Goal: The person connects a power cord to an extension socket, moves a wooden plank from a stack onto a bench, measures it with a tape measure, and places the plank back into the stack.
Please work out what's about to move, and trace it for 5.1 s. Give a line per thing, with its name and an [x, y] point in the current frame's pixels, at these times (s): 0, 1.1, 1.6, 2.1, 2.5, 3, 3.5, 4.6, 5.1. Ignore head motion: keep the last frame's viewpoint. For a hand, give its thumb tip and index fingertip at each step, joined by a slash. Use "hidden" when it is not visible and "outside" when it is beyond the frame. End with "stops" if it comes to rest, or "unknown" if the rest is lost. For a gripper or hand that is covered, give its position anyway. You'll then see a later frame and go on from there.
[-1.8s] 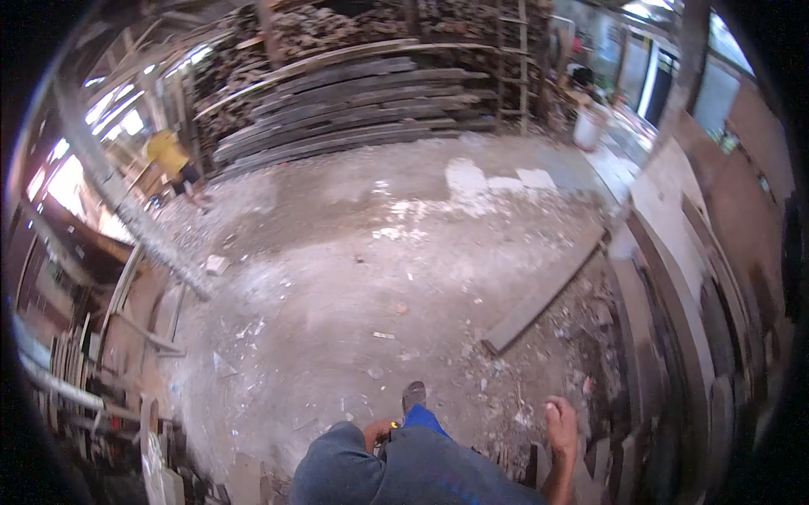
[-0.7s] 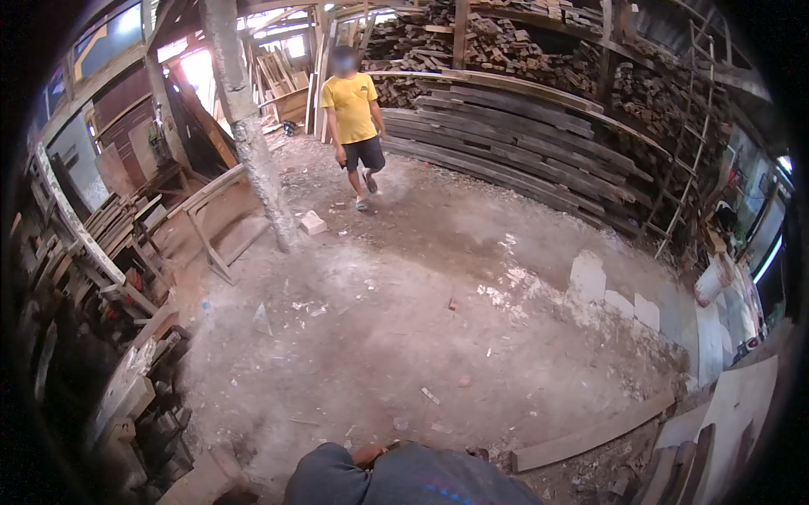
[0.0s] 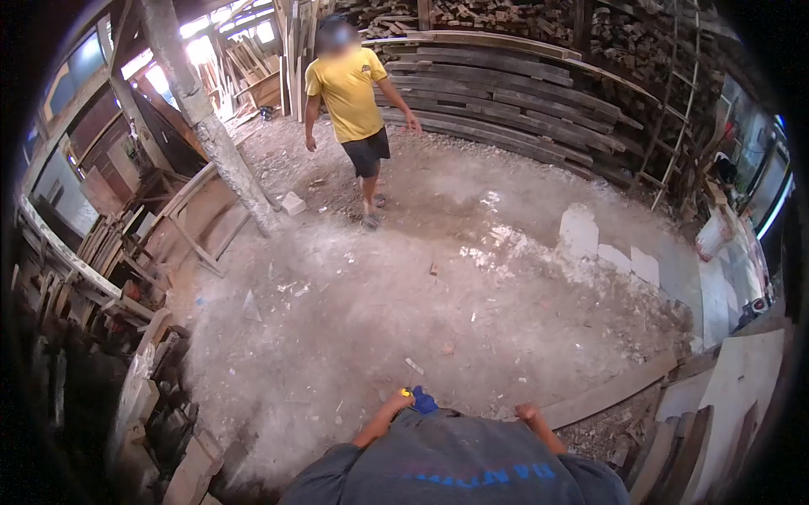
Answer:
yellow and black tape measure: [406, 394] [401, 294] [430, 264] [472, 199] [485, 185] [454, 167] [439, 186] [406, 130] [391, 134]
thin dark pencil: hidden hidden hidden [476, 217] [489, 203] [499, 191] [513, 171] hidden hidden
left hand: [415, 399]/[412, 400] [408, 295]/[406, 297] [432, 262]/[433, 264] [472, 196]/[474, 197] [486, 182]/[488, 185] [455, 164]/[458, 166] [445, 186]/[442, 188] [409, 130]/[408, 131] [396, 132]/[394, 134]
right hand: [515, 415]/[516, 414] [482, 338]/[483, 339] [505, 317]/[506, 318] [479, 209]/[475, 213] [484, 198]/[482, 198] [502, 195]/[504, 199] [511, 175]/[512, 178] [457, 129]/[457, 129] [418, 105]/[420, 107]

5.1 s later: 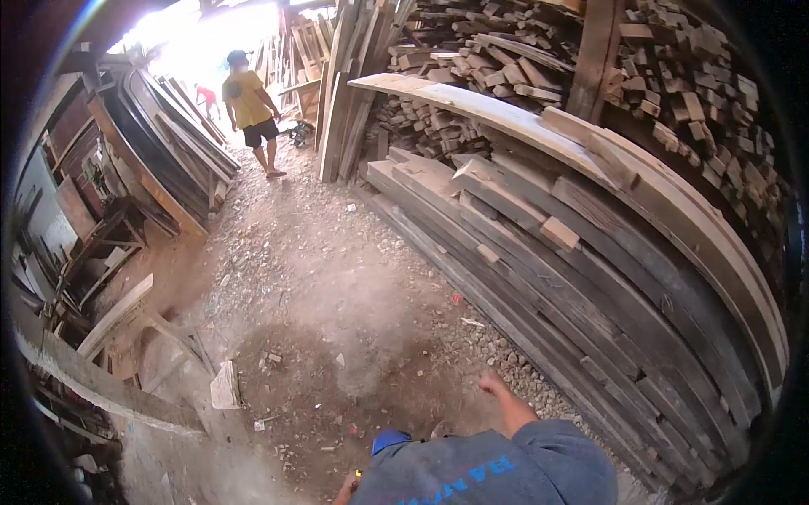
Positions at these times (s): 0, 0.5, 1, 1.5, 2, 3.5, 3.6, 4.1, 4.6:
yellow and black tape measure: [358, 475] [322, 367] [304, 276] hidden hidden [261, 191] [259, 190] [247, 169] [266, 143]
left hand: [370, 477]/[366, 475] [341, 376]/[338, 374] [310, 277]/[308, 279] [329, 276]/[327, 281] [288, 237]/[287, 239] [266, 187]/[266, 192] [265, 186]/[265, 191] [250, 169]/[249, 171] [266, 139]/[270, 143]
right hand: [479, 382]/[481, 383] [431, 329]/[436, 334] [416, 297]/[420, 299] [364, 189]/[364, 192] [335, 206]/[336, 208] [298, 167]/[300, 168] [300, 166]/[302, 168] [284, 156]/[287, 158] [263, 143]/[267, 146]

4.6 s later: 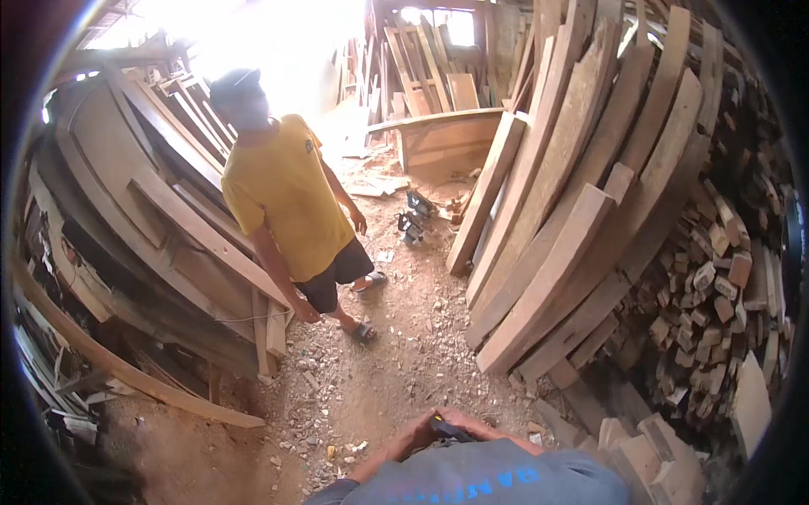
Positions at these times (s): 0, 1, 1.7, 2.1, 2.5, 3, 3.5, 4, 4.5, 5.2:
left hand: [440, 416]/[449, 419] [361, 472]/[357, 470] [404, 444]/[402, 445] [379, 451]/[375, 452] [389, 436]/[387, 438] [383, 357]/[383, 360] [388, 338]/[389, 344] [349, 322]/[348, 326] [345, 316]/[344, 322] [355, 309]/[354, 312]
right hand: [429, 425]/[432, 412] [484, 438]/[487, 435] [471, 438]/[470, 435] [477, 420]/[486, 419] [472, 412]/[478, 415] [456, 338]/[465, 340] [461, 326]/[475, 331] [424, 331]/[432, 333] [418, 321]/[428, 328] [436, 297]/[443, 303]

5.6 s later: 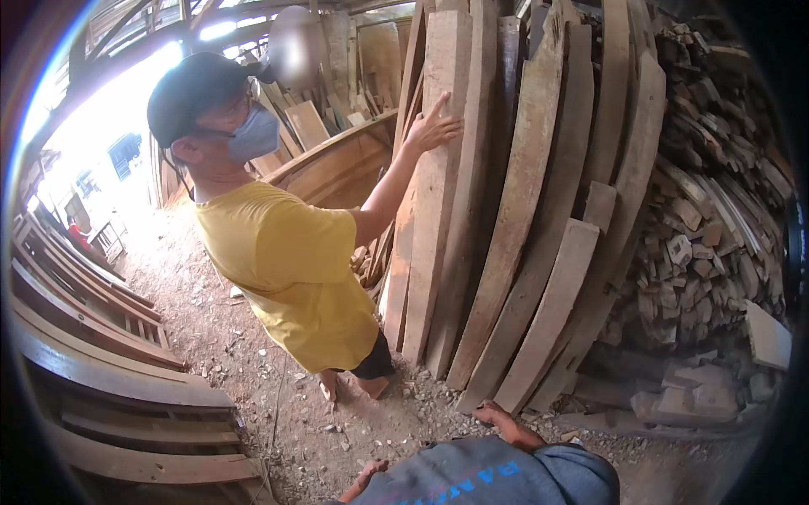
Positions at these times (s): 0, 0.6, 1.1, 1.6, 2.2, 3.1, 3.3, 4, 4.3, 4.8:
left hand: [387, 468]/[387, 463] [405, 446]/[403, 446] [355, 491]/[358, 491] outside [279, 494]/[285, 496] [149, 473]/[155, 493] [132, 470]/[139, 489] [140, 479]/[148, 494] [191, 409]/[194, 414] [180, 360]/[183, 365]
right hand: [472, 415]/[479, 409] [496, 431]/[497, 429] [443, 452]/[450, 447] [372, 452]/[382, 449] [296, 422]/[300, 416] [266, 376]/[268, 374] [238, 393]/[242, 392] [233, 375]/[237, 376] [215, 338]/[222, 337] [243, 330]/[250, 330]

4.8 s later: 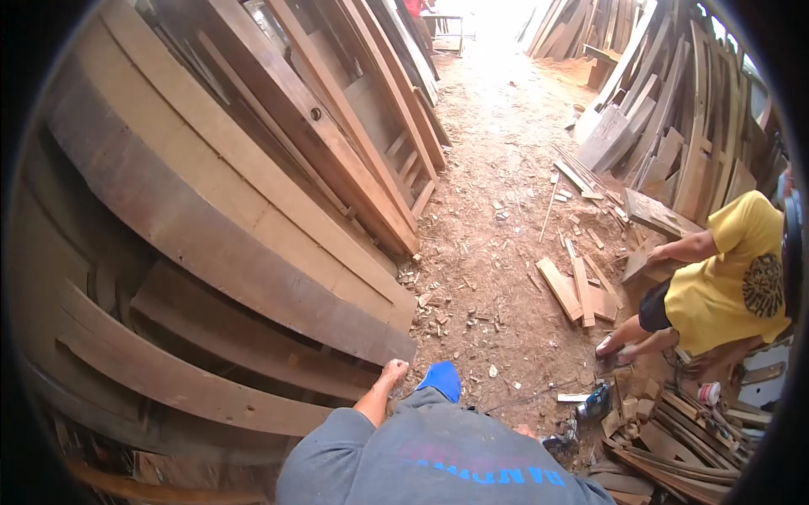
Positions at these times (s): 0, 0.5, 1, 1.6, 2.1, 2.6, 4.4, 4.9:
left hand: [407, 365]/[404, 365] [430, 328]/[427, 330] [463, 239]/[460, 245] [422, 210]/[413, 222] [352, 129]/[335, 148] [375, 152]/[359, 156] [490, 132]/[487, 135] [498, 132]/[495, 135]
right hand: [507, 434]/[511, 434] [526, 336]/[530, 343] [527, 271]/[528, 274] [531, 210]/[531, 209] [499, 176]/[498, 177] [499, 167]/[504, 176] unknown

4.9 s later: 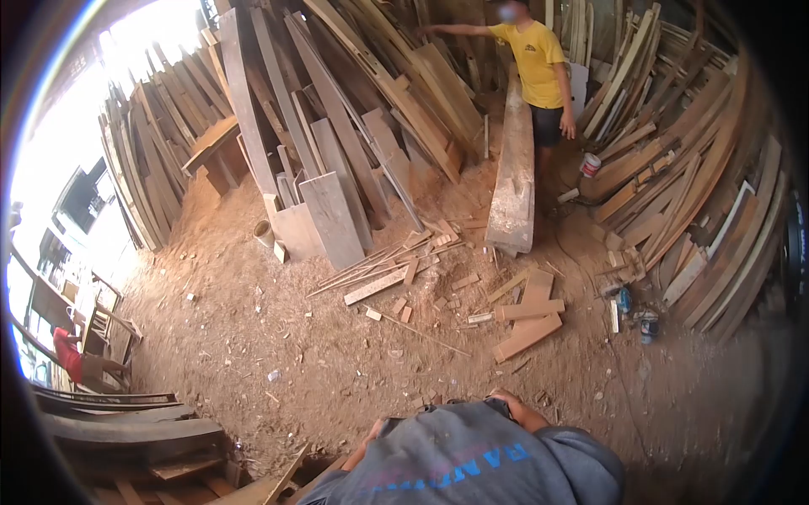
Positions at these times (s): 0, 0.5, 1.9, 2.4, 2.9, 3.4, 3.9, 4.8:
left hand: [389, 420]/[388, 423] [389, 427]/[387, 428] [279, 414]/[283, 419] [222, 333]/[226, 337] [207, 334]/[208, 337] [186, 266]/[188, 269] [189, 250]/[190, 253] [194, 189]/[195, 192]

